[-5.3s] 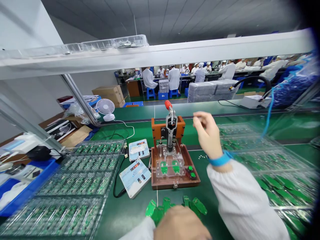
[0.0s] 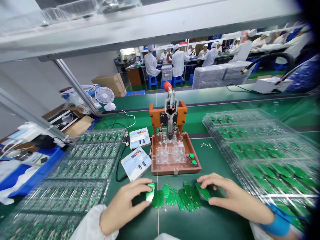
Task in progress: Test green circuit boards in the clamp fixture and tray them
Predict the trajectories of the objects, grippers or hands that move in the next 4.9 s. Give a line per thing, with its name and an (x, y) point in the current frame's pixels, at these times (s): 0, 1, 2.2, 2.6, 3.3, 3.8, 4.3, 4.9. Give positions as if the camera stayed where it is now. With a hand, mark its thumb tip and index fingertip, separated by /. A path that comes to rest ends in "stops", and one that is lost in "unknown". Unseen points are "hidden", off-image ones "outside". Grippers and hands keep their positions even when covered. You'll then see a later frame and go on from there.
red-handled clamp lever: (167, 87) (167, 87) (174, 97) (176, 134) (173, 128) stops
green circuit board: (150, 192) (164, 156) stops
green circuit board: (202, 191) (176, 155) stops
left hand: (147, 197)/(152, 191) (165, 160)/(166, 156) (179, 195)/(183, 188) (180, 194)/(183, 188) (180, 190)/(183, 189) (162, 171)/(163, 171) (146, 165)/(144, 141) (143, 165)/(141, 140)
right hand: (205, 197)/(200, 189) (176, 160)/(174, 155) (174, 90)/(160, 72) (176, 141)/(164, 127) (170, 149)/(167, 138) stops

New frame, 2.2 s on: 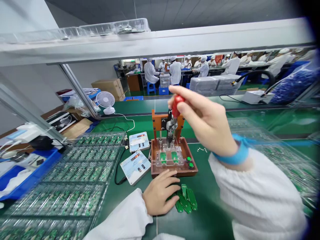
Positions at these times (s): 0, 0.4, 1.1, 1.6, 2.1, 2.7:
red-handled clamp lever: (177, 106) (178, 136) (174, 132) stops
left hand: (177, 197)/(181, 190) (178, 196)/(181, 190) (178, 191)/(181, 190) (162, 172)/(163, 172) (145, 168)/(143, 145) (143, 168)/(140, 144)
right hand: (178, 101)/(167, 87) (177, 142)/(169, 129) (171, 151)/(170, 139) stops

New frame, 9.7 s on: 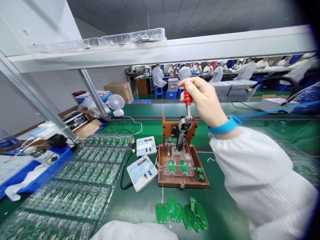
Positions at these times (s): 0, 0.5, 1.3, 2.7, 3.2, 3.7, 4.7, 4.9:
red-handled clamp lever: (187, 97) (182, 102) stops
green circuit board: (183, 166) (183, 166) (187, 166) (267, 147) hidden hidden hidden hidden
right hand: (184, 84)/(179, 90) (201, 115)/(198, 111) (185, 164)/(182, 161) (260, 142)/(261, 142) (253, 140)/(257, 140) (252, 152)/(246, 160) (166, 228)/(164, 209) (164, 225)/(162, 213)

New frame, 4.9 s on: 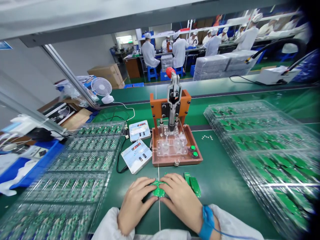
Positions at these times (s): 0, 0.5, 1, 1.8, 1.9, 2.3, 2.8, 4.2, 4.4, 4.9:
red-handled clamp lever: (170, 72) (170, 72) (170, 72) (170, 72) (170, 72) (176, 57) (182, 119) (174, 117) stops
green circuit board: (155, 189) (164, 156) (166, 150) stops
green circuit board: (162, 190) (182, 154) (178, 148) stops
left hand: (157, 196)/(158, 188) (163, 162)/(164, 158) (166, 152)/(166, 148) (185, 184)/(185, 177) (189, 191)/(190, 179) (188, 189)/(188, 180) (187, 183)/(188, 180) (151, 159)/(151, 151) (144, 153)/(142, 132) (145, 158)/(143, 134)
right hand: (160, 198)/(158, 189) (182, 162)/(179, 155) (178, 151)/(174, 145) (197, 95)/(193, 94) (186, 71)/(183, 74) (175, 39)/(160, 35) (183, 125)/(168, 110) (172, 140)/(172, 126) stops

